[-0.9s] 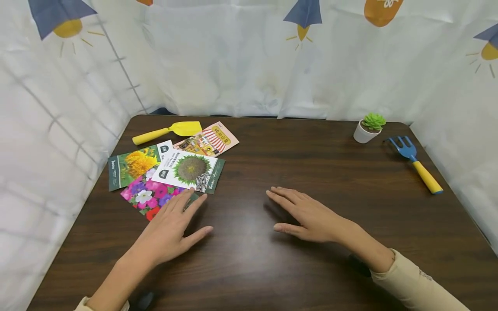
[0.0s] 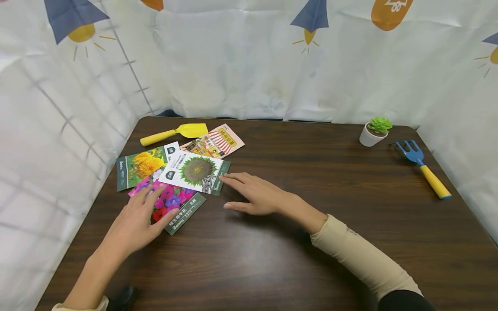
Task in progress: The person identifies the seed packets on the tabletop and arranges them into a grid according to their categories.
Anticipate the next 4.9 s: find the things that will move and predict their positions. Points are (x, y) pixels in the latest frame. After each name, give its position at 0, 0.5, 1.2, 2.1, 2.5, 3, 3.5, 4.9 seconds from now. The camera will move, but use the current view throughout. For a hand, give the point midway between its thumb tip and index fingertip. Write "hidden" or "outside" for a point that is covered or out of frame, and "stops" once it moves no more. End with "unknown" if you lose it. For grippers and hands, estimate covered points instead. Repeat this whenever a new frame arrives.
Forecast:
white sunflower seed packet: (195, 172) (194, 172) (194, 174) (199, 179) (211, 187) (236, 195) (257, 199) (326, 205)
pink and purple petunia seed packet: (167, 200) (167, 200) (168, 200) (165, 204) (167, 206) (172, 210) (181, 214) (218, 214)
left hand: (162, 201) (158, 200) (160, 203) (159, 207) (160, 210) (164, 213) (173, 217) (209, 217)
right hand: (214, 193) (196, 182) (190, 178) (197, 185) (206, 192) (229, 202) (250, 205) (308, 208)

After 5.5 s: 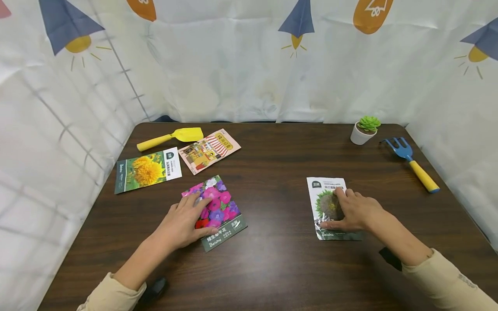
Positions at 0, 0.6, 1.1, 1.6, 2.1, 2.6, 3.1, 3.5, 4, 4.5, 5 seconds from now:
white sunflower seed packet: (333, 207) (341, 213) (341, 216) (340, 217) (341, 220) (341, 219) (341, 220) (341, 219) (341, 219) (342, 220) (333, 220)
pink and purple petunia seed packet: (214, 212) (217, 211) (217, 211) (218, 211) (219, 211) (220, 211) (231, 211) (240, 214) (249, 217) (259, 220) (259, 221)
right hand: (324, 212) (330, 221) (326, 217) (329, 218) (331, 221) (331, 222) (330, 221) (331, 221) (331, 221) (331, 221) (323, 221)

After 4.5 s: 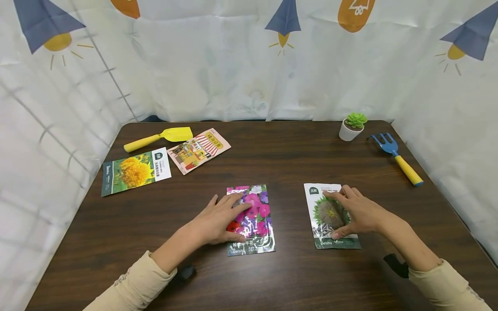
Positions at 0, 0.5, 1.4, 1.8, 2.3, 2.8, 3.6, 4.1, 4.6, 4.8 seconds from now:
white sunflower seed packet: (331, 215) (322, 216) (309, 213) (310, 212) (310, 213) (309, 212) (299, 218) stops
pink and purple petunia seed packet: (250, 219) (250, 219) hidden hidden (240, 219) stops
right hand: (321, 217) (312, 217) (303, 217) (303, 216) (303, 216) (305, 213) (287, 195) (241, 172) (209, 162) (199, 157)

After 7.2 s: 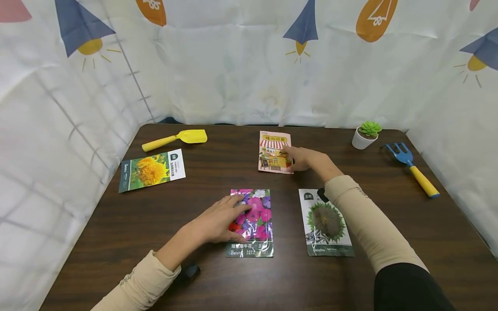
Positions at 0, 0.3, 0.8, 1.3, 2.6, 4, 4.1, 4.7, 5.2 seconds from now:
peach seed packet with striped awning: (275, 152) (281, 152) (293, 156) (302, 155) (314, 152) stops
right hand: (277, 161) (283, 160) (292, 162) (301, 163) (312, 158) (311, 158) (311, 158) (311, 158) (296, 151)

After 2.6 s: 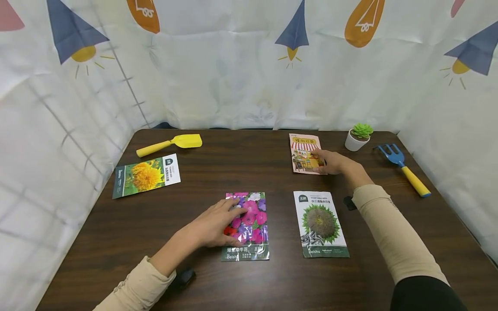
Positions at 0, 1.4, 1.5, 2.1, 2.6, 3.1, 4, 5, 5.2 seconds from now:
yellow flower seed packet: (146, 176) (146, 176) (146, 176) (146, 176) (146, 176) (146, 176) (146, 176) (148, 176) (159, 176)
right hand: (306, 160) (305, 161) (305, 160) (305, 160) (290, 153) (257, 157) (186, 177) (168, 186) (175, 183)

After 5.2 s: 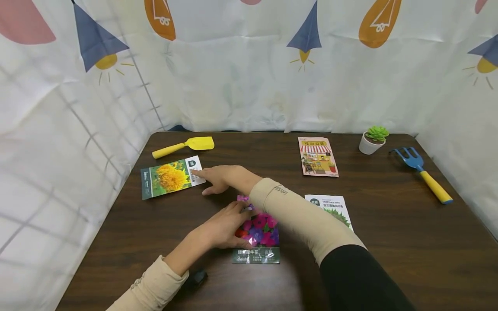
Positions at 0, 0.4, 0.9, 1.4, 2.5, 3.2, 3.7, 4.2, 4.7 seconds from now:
yellow flower seed packet: (173, 177) (208, 168) (235, 171) (251, 166) (255, 156) stops
right hand: (187, 184) (219, 178) (239, 170) (250, 165) (255, 158) (256, 160) (256, 160) (255, 151) (273, 165)

